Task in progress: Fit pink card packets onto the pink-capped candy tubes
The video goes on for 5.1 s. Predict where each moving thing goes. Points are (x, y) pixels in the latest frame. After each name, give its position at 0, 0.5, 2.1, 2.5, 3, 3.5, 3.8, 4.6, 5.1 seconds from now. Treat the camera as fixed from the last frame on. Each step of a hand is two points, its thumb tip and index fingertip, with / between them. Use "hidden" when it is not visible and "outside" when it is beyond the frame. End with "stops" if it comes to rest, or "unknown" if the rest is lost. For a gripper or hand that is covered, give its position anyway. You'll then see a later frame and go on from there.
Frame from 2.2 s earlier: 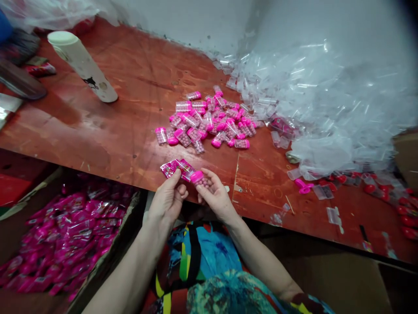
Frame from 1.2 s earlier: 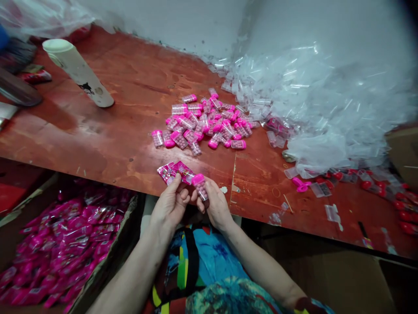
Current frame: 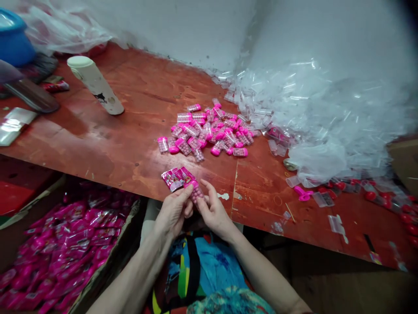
pink card packet: hidden hidden (188, 174) (188, 180) (194, 181) (191, 177) (186, 178) (165, 176) (173, 177)
pink-capped candy tube: hidden hidden hidden hidden hidden hidden hidden (199, 166) (195, 186)
right hand: (198, 199)/(199, 183) (200, 195)/(200, 180) (193, 176)/(191, 176) (195, 183)/(199, 176) (202, 176)/(198, 168) (199, 180)/(201, 169) (197, 182)/(190, 173) (204, 165)/(201, 161) (195, 194)/(198, 181)

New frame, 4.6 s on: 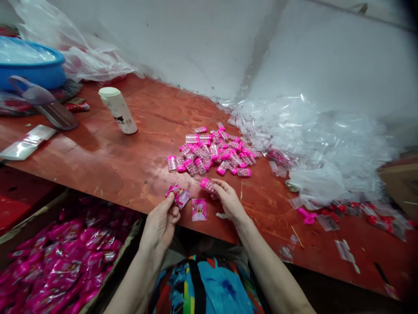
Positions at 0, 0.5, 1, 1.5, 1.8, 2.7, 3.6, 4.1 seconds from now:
pink card packet: (179, 195) (186, 196) (195, 197) (192, 201) (189, 203) (195, 206) hidden hidden
pink-capped candy tube: (208, 186) (207, 206) (207, 214) (204, 215) (201, 214) (197, 209) hidden hidden
pink card packet: (199, 209) (199, 209) hidden hidden hidden hidden (200, 205) (207, 204)
left hand: (179, 194)/(174, 201) (190, 196)/(187, 204) (201, 204)/(202, 217) (198, 209)/(200, 221) (199, 209)/(200, 221) (204, 214)/(204, 230) (146, 231)/(148, 235) (210, 208)/(206, 216)
right hand: (213, 184)/(210, 181) (207, 214)/(209, 201) (203, 223)/(205, 205) (200, 223)/(200, 204) (201, 223)/(198, 204) (206, 221)/(203, 209) (206, 208)/(207, 208) (213, 205)/(214, 199)

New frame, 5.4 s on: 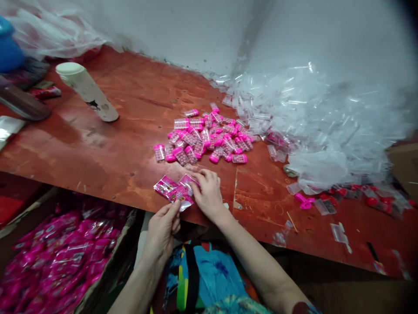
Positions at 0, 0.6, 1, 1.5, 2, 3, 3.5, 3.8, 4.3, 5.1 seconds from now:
pink card packet: (181, 197) (197, 206) (200, 190) (188, 177) (182, 173) (188, 182) (184, 186) (185, 189) (162, 204) hidden
pink-capped candy tube: hidden hidden hidden hidden (208, 185) (198, 194) (192, 195) (188, 192) (164, 206) hidden
left hand: (183, 200)/(179, 212) (200, 208)/(194, 221) (201, 192)/(194, 205) (187, 178)/(184, 191) (182, 175)/(179, 184) (191, 190)/(196, 203) (187, 193)/(188, 210) (190, 197)/(194, 212) (162, 213)/(166, 223) (200, 201)/(200, 207)
right hand: (190, 184)/(190, 177) (203, 208)/(199, 201) (206, 192)/(199, 185) (234, 157)/(234, 154) (208, 188)/(213, 167) (192, 201)/(194, 181) (188, 204)/(191, 185) (194, 199)/(191, 186) (192, 207)/(188, 196) (204, 198)/(207, 188)

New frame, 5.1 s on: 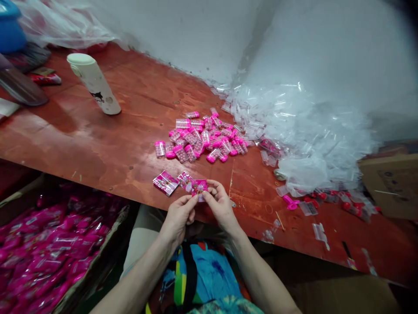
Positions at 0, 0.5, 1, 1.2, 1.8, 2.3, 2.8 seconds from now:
pink card packet: (200, 188) (196, 198) (172, 201) (151, 200) (156, 189) (161, 181) (164, 182)
pink-capped candy tube: hidden hidden hidden hidden (191, 156) (186, 186) (187, 189)
left hand: (200, 195)/(199, 201) (198, 199)/(195, 209) (174, 201)/(169, 213) (154, 200)/(151, 211) (157, 190)/(154, 201) (163, 180)/(158, 188) (166, 183)/(163, 190)
right hand: (204, 192)/(206, 183) (200, 197)/(199, 191) (195, 182)/(190, 181) (190, 175)/(185, 174) (189, 158)/(189, 156) (190, 183)/(186, 176) (183, 195)/(185, 179)

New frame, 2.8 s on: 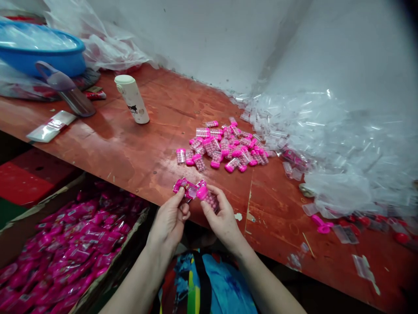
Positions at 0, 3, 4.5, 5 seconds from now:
pink card packet: (186, 188) (162, 213) (177, 205) (182, 210)
pink-capped candy tube: (207, 197) hidden (185, 215) (187, 215)
left hand: (188, 189)/(185, 195) (160, 211)/(166, 225) (179, 203)/(183, 215) (180, 205)/(184, 216)

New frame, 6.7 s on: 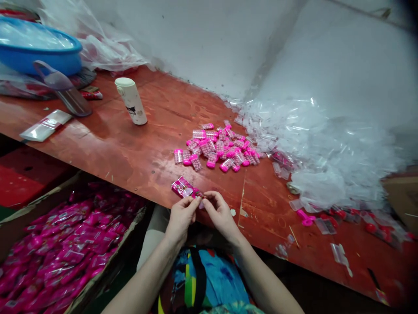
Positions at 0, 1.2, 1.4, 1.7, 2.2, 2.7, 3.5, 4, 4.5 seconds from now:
pink card packet: (197, 196) (196, 195) (198, 190) (185, 186) (163, 188) (182, 190) (186, 191) (185, 190) (188, 199)
pink-capped candy tube: hidden hidden hidden hidden (204, 171) (199, 198) (195, 204) (192, 201) (190, 203)
left hand: (203, 197)/(200, 206) (204, 195)/(200, 208) (205, 191)/(201, 202) (184, 188)/(182, 202) (168, 188)/(162, 197) (181, 191)/(181, 199) (194, 196)/(191, 210) (192, 195)/(192, 205) (194, 202)/(196, 215)
right hand: (207, 198)/(204, 196) (205, 195)/(206, 190) (207, 190)/(203, 188) (200, 178)/(195, 174) (198, 175)/(200, 165) (193, 205)/(197, 187) (192, 214)/(194, 191) (191, 213)/(192, 191) (194, 208)/(193, 191)

